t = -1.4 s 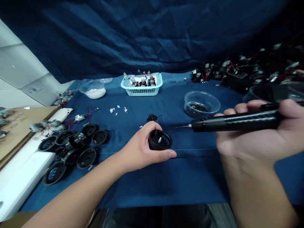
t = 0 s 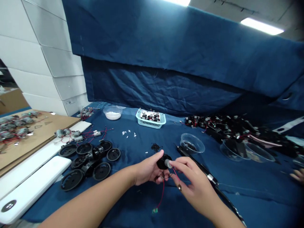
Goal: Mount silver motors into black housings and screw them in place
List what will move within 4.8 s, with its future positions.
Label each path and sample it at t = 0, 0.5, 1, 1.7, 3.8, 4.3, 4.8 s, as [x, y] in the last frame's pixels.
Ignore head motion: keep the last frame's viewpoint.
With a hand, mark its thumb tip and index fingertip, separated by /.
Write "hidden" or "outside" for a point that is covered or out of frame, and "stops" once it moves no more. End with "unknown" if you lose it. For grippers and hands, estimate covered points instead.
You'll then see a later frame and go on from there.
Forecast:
black housing with wired motor: [164, 163] [162, 120] [148, 107] [150, 109] hidden hidden hidden
left hand: [163, 149]/[170, 172] [154, 142]/[162, 155] [164, 157]/[162, 162] [164, 161]/[164, 164] unknown
right hand: [176, 175]/[170, 164] [163, 119]/[163, 118] [147, 103]/[149, 105] [149, 110]/[151, 108] [160, 191]/[160, 194] [158, 188]/[157, 186] [169, 179]/[166, 180]

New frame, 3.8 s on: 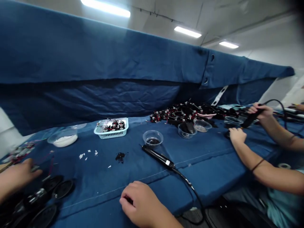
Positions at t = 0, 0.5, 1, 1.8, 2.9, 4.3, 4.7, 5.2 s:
silver motor with red wires: hidden hidden hidden [108, 168] [102, 169] [93, 166] [104, 171] [108, 169]
right hand: [122, 203]/[123, 205] [120, 201]/[121, 199] [128, 186]/[127, 188] [115, 166]/[116, 164] [124, 156]/[129, 159] [115, 175]/[116, 176] [42, 157]/[46, 158] [41, 155]/[45, 155]

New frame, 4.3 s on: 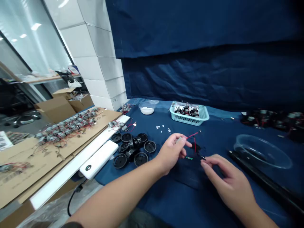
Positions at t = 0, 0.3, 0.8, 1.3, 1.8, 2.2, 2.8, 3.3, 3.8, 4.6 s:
silver motor with red wires: [180, 141] [184, 150] [187, 151] [196, 158] [196, 152] [191, 146] [203, 163] [208, 163] [223, 158] [209, 172]
left hand: [189, 139]/[188, 141] [194, 152]/[191, 151] [190, 151]/[191, 152] [201, 163]/[200, 157] [204, 156]/[199, 150] [199, 150]/[194, 141] [211, 173]/[202, 161] [208, 169]/[203, 158] [187, 152]/[187, 150] [200, 176]/[199, 179]
right hand: [204, 166]/[204, 166] [154, 114]/[153, 116] [144, 113]/[145, 113] [209, 154]/[212, 142] [213, 159]/[210, 148] [211, 162]/[206, 152] [207, 169]/[204, 159] [206, 169]/[204, 160] [221, 159]/[220, 155] [207, 174]/[204, 172]

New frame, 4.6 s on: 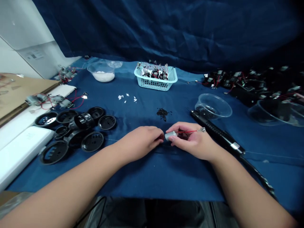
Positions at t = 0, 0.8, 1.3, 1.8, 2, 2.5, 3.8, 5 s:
silver motor with red wires: [171, 136] [172, 137] [170, 137] [172, 135] [172, 135] [171, 138] [169, 144] [167, 143]
left hand: [162, 142]/[162, 144] [161, 141]/[160, 142] [161, 137]/[162, 140] [163, 134]/[162, 138] [163, 135]/[162, 139] [163, 143]/[167, 143] [161, 146]/[161, 148] [160, 146]/[159, 149]
right hand: [168, 139]/[167, 137] [168, 139]/[170, 138] [168, 141]/[168, 137] [169, 139]/[170, 134] [169, 140]/[170, 135] [169, 143]/[169, 138] [169, 150]/[166, 147] [167, 148]/[163, 145]

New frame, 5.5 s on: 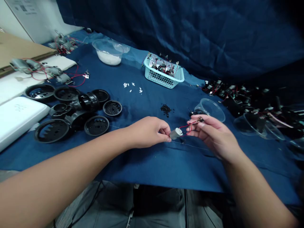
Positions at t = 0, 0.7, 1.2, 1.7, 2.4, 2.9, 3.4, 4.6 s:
silver motor with red wires: [176, 134] [172, 138] [171, 130] [171, 130] [169, 131] stops
round black housing: [113, 108] [113, 108] [113, 108] [113, 108] [113, 108] [113, 108] [117, 108] [166, 121]
left hand: [171, 141]/[169, 141] [167, 142]/[165, 144] [174, 132]/[170, 129] [171, 132]/[169, 130] [170, 133]/[166, 129] [172, 132]/[166, 128] [117, 114]/[118, 117] [179, 117]/[173, 118]
right hand: [198, 122]/[192, 117] [171, 144]/[170, 138] [166, 134]/[168, 131] [169, 134]/[166, 128] [169, 135]/[164, 129] [167, 137]/[163, 128] [167, 137]/[164, 129] [167, 141]/[169, 133]

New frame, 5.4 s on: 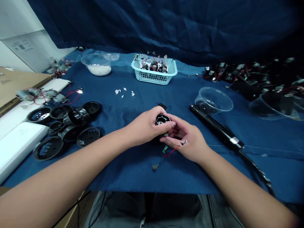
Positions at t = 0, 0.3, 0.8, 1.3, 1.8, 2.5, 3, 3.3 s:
round black housing: [162, 122] [162, 122] [161, 121] [160, 121] [151, 118] hidden hidden hidden
left hand: [175, 124]/[167, 121] [176, 124]/[166, 121] [174, 123]/[165, 119] [173, 122]/[165, 119] [161, 117]/[155, 116] [161, 132]/[163, 133] [166, 138]/[160, 134] [163, 139]/[159, 134]
right hand: [161, 141]/[161, 115] [160, 142]/[160, 115] [161, 139]/[159, 115] [160, 139]/[159, 115] [160, 137]/[159, 131] [161, 129]/[162, 126] [162, 136]/[161, 128] [161, 136]/[162, 128]

